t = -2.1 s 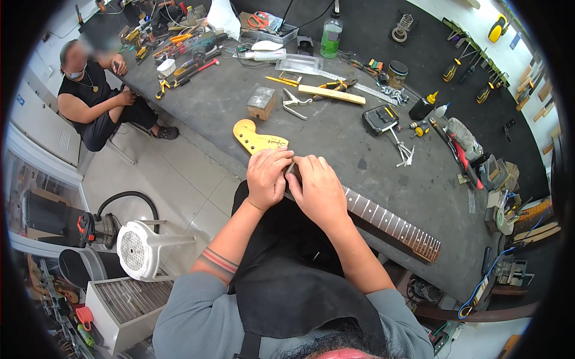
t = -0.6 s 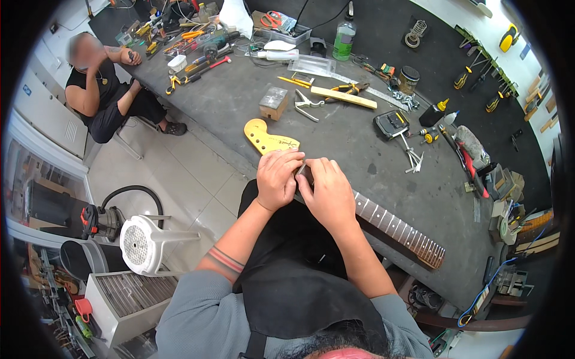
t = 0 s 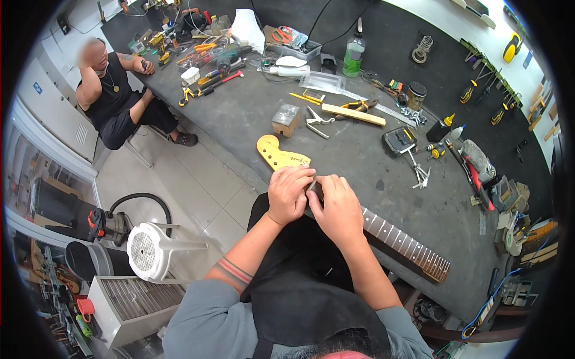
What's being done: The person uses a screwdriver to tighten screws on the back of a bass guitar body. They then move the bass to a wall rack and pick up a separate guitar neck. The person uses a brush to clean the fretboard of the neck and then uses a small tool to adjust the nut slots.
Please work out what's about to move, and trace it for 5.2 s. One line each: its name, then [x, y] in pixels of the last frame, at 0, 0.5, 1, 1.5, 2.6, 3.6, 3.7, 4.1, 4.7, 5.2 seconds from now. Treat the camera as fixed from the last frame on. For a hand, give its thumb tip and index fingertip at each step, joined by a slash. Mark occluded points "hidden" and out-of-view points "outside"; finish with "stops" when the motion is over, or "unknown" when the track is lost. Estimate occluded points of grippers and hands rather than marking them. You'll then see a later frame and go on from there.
guitar neck with yellow headstock: [362, 215] [362, 217] [361, 215] [360, 216] [361, 216] [360, 215] [359, 214] [358, 214] [369, 223] [376, 227]
left hand: [303, 189]/[310, 178] [302, 189]/[310, 179] [305, 188]/[311, 178] [304, 189]/[311, 179] [305, 188]/[312, 179] [303, 181]/[306, 178] [303, 181]/[306, 177] [294, 183]/[302, 164] [298, 192]/[313, 174] [307, 197]/[321, 180]
right hand: [312, 195]/[320, 182] [312, 195]/[321, 185] [312, 194]/[323, 185] [313, 194]/[322, 184] [315, 194]/[323, 183] [313, 192]/[322, 183] [312, 192]/[321, 182] [309, 189]/[318, 183] [399, 255]/[411, 240] [442, 271]/[447, 259]

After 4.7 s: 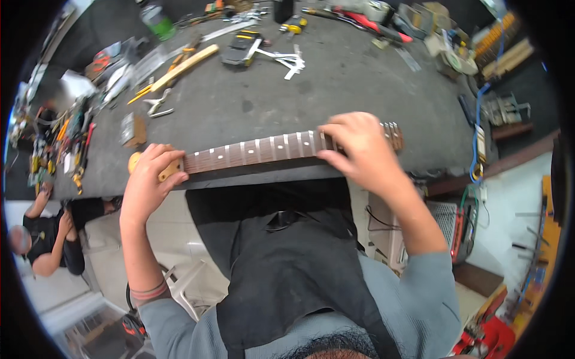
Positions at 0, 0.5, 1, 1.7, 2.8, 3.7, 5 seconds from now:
guitar neck with yellow headstock: [265, 150] [275, 148] [276, 150] [285, 148] [255, 145] [251, 142] [253, 149]
left hand: [184, 179]/[181, 153] [192, 176]/[190, 152] [178, 179]/[177, 151] [242, 169]/[244, 136] [214, 168]/[196, 147] [224, 170]/[211, 148] [232, 166]/[221, 142]
right hand: [326, 156]/[328, 131] [396, 136]/[393, 120] [403, 139]/[397, 120] [383, 152]/[385, 125] [409, 117]/[407, 115] [405, 146]/[405, 126] [372, 137]/[377, 114]

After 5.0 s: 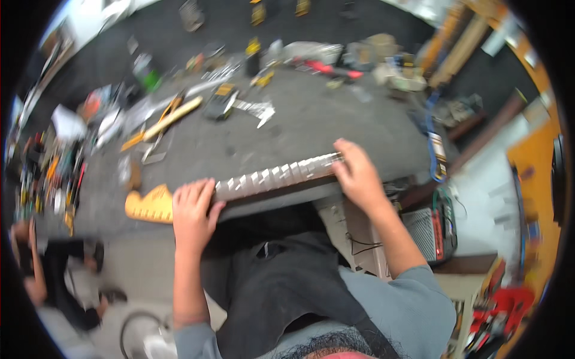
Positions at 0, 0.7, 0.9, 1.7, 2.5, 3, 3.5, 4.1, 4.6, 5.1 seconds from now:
guitar neck with yellow headstock: [241, 187] [233, 187] [233, 187] [233, 187] [229, 182] [222, 180] [221, 183] [218, 183] [218, 182] [236, 183]
red brush with grey bristles: [320, 65] [321, 62] [317, 59] [205, 105] [132, 231] [127, 233] [155, 208] [116, 213] [101, 202] [176, 199]
small wooden block with grey top: [132, 173] [128, 156] [122, 149] stops
left hand: [223, 204]/[213, 182] [137, 165]/[119, 152] [132, 158]/[114, 146] [196, 214]/[158, 185] [166, 270]/[135, 245] [148, 280]/[129, 261] [155, 246]/[146, 229] [120, 244]/[110, 233] [113, 238]/[105, 228] [164, 241]/[155, 221]
right hand: [338, 165]/[339, 146] [325, 71]/[333, 62] [327, 66]/[334, 59] [235, 89]/[213, 88] [237, 193]/[226, 169] [213, 196]/[208, 173] [214, 196]/[212, 173] [213, 198]/[212, 174] [212, 196]/[210, 172] [320, 181]/[321, 153]

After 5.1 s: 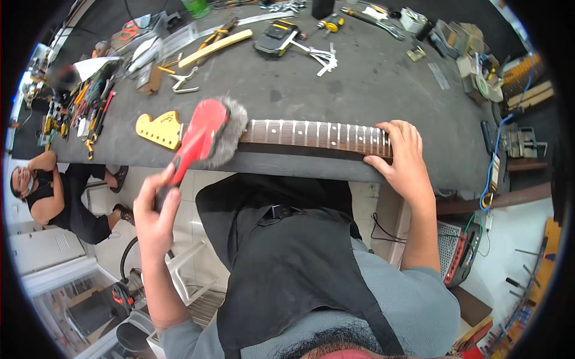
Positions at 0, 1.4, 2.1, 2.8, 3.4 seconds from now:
guitar neck with yellow headstock: [272, 132] [284, 126] [290, 126] [298, 126] [295, 125]
red brush with grey bristles: [198, 139] [157, 126] [308, 135] [237, 129] [183, 90]
left hand: [173, 184]/[169, 161] [134, 169]/[134, 153] [260, 175]/[265, 143] [204, 182]/[205, 151] [169, 148]/[161, 120]
right hand: [367, 157]/[378, 126] [370, 160]/[378, 129] [383, 163]/[397, 133] [389, 166]/[401, 138] [385, 148]/[387, 134]

